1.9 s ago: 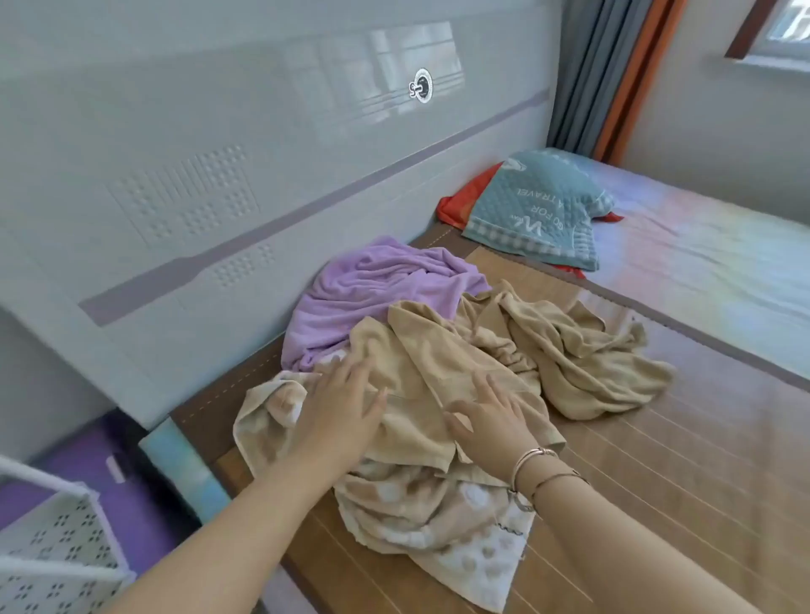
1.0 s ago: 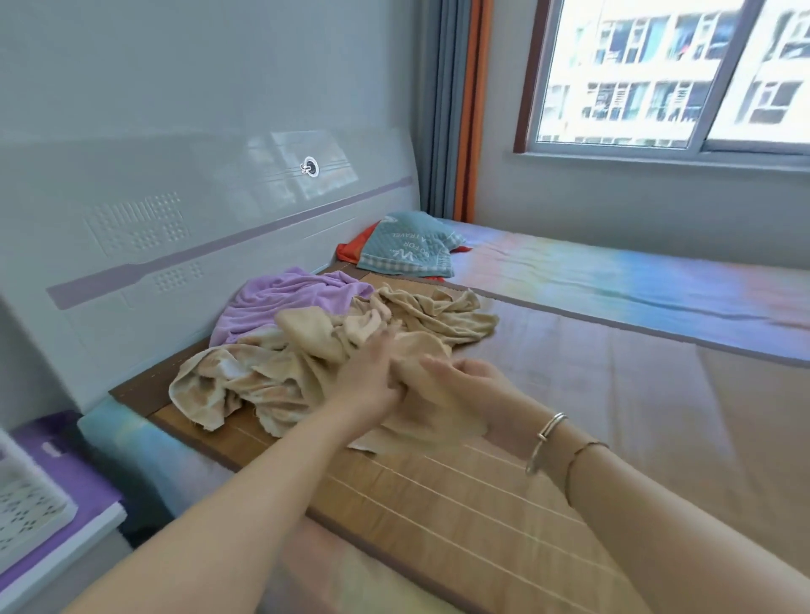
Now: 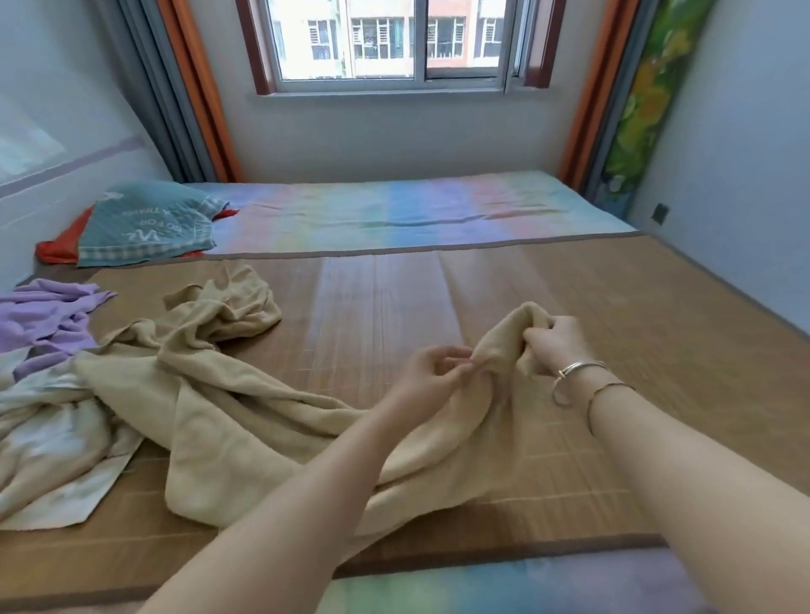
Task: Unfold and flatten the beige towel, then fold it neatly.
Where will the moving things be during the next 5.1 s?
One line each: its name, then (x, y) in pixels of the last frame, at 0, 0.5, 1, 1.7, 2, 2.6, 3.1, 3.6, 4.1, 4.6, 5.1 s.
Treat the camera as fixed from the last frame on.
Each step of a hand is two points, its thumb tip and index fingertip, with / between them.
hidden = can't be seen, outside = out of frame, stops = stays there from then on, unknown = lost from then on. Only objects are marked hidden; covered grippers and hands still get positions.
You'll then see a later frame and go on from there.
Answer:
plain beige towel: (272, 424) (303, 408) (319, 420) (349, 413) (348, 408) (350, 448) (349, 441) (346, 434) (355, 251) (364, 302) (387, 369)
left hand: (475, 365)/(476, 359) (343, 484)/(327, 464) (350, 457)/(355, 467) (298, 504)/(329, 463) (341, 478)/(351, 446) (313, 553)/(306, 509) (235, 434)/(257, 443) (211, 435)/(208, 435) (229, 145)/(227, 117) (258, 356)/(278, 355) (285, 461)/(315, 445)
right hand: (528, 337)/(525, 336) (434, 445)/(441, 442) (428, 471)/(430, 438) (380, 505)/(389, 470) (393, 454)/(390, 455) (485, 486)/(484, 485) (447, 475)/(434, 482) (446, 431)/(443, 424) (433, 172)/(428, 138) (501, 317)/(490, 309) (500, 458)/(475, 443)

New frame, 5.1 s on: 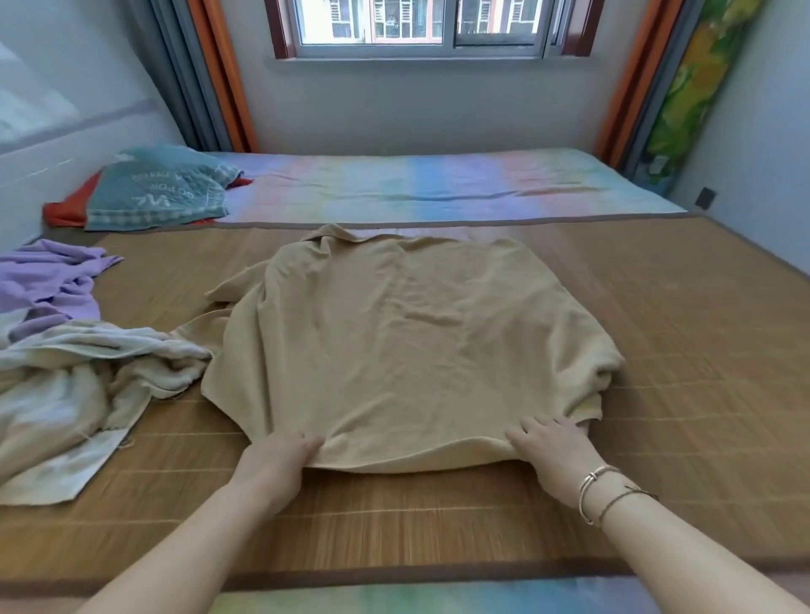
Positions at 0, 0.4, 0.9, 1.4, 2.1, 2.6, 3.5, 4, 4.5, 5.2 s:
plain beige towel: (411, 348) (436, 376) (401, 374) (334, 344) (308, 347) (274, 373) (284, 358) (266, 343) (272, 318) (263, 307)
tan and white patterned towel: (70, 399) (70, 399) (70, 399) outside outside outside stops
left hand: (292, 449)/(327, 431) (407, 498)/(435, 458) (206, 441)/(213, 405) (149, 390)/(162, 357) (112, 392)/(112, 375) outside (124, 353)/(121, 331) (149, 302)/(144, 323) (147, 320)/(140, 317) (160, 294)/(158, 277)
right hand: (544, 458)/(513, 439) (573, 458)/(555, 434) (290, 419)/(281, 394) (217, 373)/(209, 345) (182, 384)/(175, 392) (184, 396)/(186, 382) (222, 307)/(218, 306) (253, 303)/(251, 301) (248, 286)/(252, 285) (231, 271)/(233, 260)

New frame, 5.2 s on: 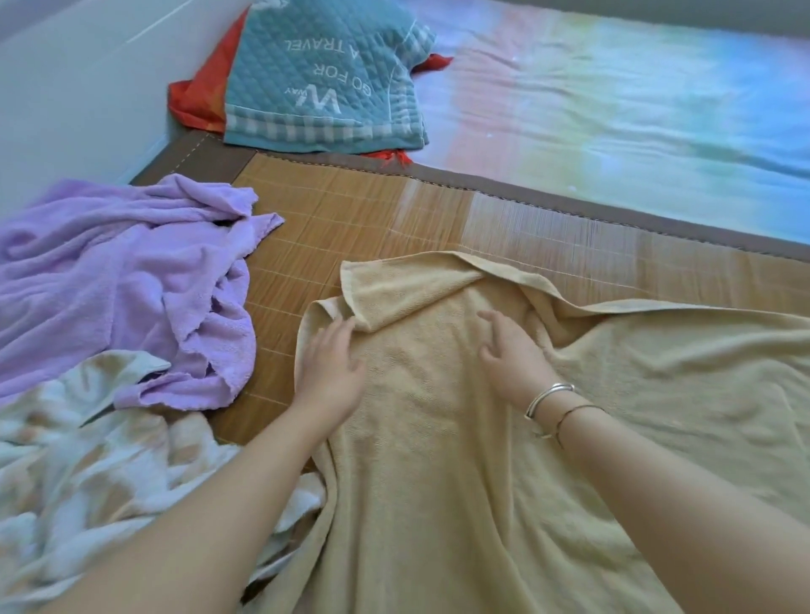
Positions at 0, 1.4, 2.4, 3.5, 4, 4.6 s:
plain beige towel: (570, 487) outside outside outside outside outside
left hand: (361, 357)/(352, 311) outside outside outside outside outside
right hand: (482, 342)/(478, 306) outside outside outside outside outside

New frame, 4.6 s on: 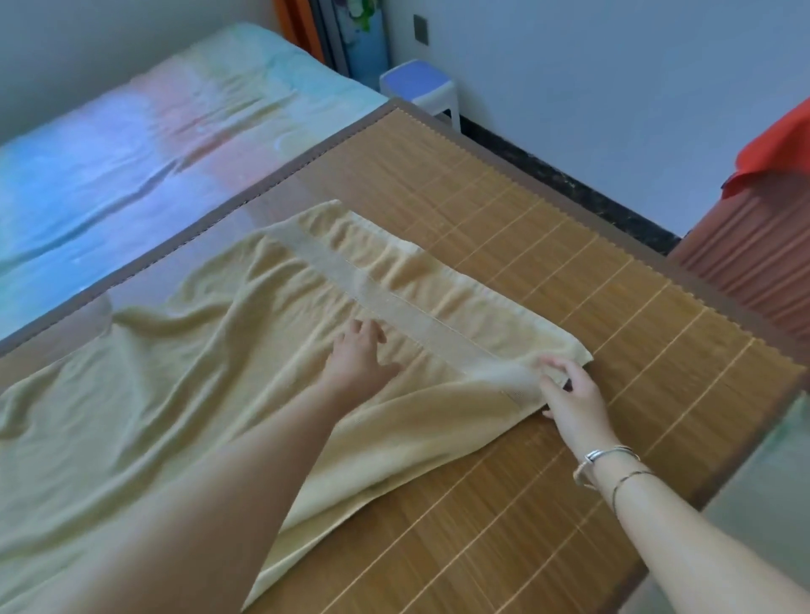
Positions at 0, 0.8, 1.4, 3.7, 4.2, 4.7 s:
plain beige towel: (221, 392) (235, 467) (286, 438) (300, 339) (308, 335) (322, 335)
left hand: (400, 363)/(384, 339) (434, 573)/(434, 581) (429, 407)/(393, 344) (332, 294)/(313, 289) (341, 276)/(301, 234) (348, 273)/(317, 231)
right hand: (539, 377)/(534, 354) (599, 458)/(596, 402) (498, 373)/(509, 331) (352, 275)/(357, 265) (374, 181)/(387, 160) (391, 246)/(386, 235)

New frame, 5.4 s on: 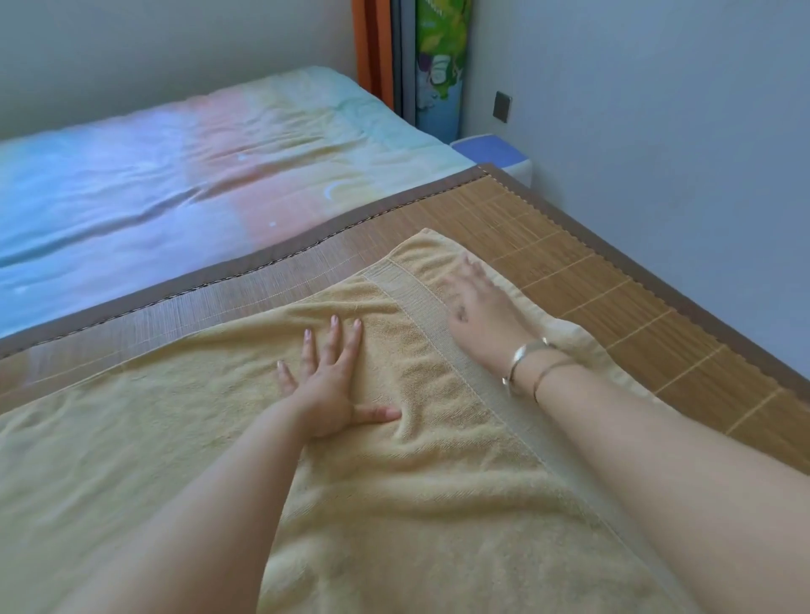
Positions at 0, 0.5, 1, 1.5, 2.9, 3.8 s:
plain beige towel: (335, 462) outside outside outside outside outside
left hand: (403, 418)/(358, 319) (304, 513)/(296, 446) outside unknown
right hand: (456, 310)/(446, 270) (395, 543)/(381, 462) outside unknown

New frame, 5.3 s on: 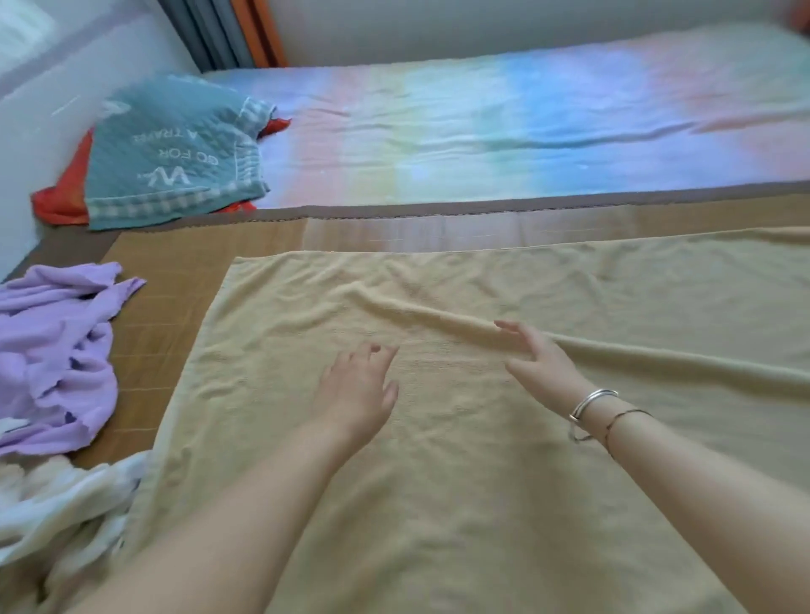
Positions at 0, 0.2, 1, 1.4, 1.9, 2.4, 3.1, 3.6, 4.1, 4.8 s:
plain beige towel: (506, 424) (506, 424) (506, 424) outside outside outside (262, 511) (315, 504) (370, 525) (414, 505)
left hand: (399, 370)/(398, 332) (627, 395)/(625, 350) outside outside outside outside (64, 413)/(132, 325) (103, 489)/(133, 444) (240, 497)/(270, 474) (483, 489)/(466, 443)
right hand: (512, 363)/(494, 322) (761, 406)/(730, 353) outside outside outside outside (10, 577)/outside (111, 613)/(109, 574) (444, 532)/(421, 525) (656, 482)/(633, 505)

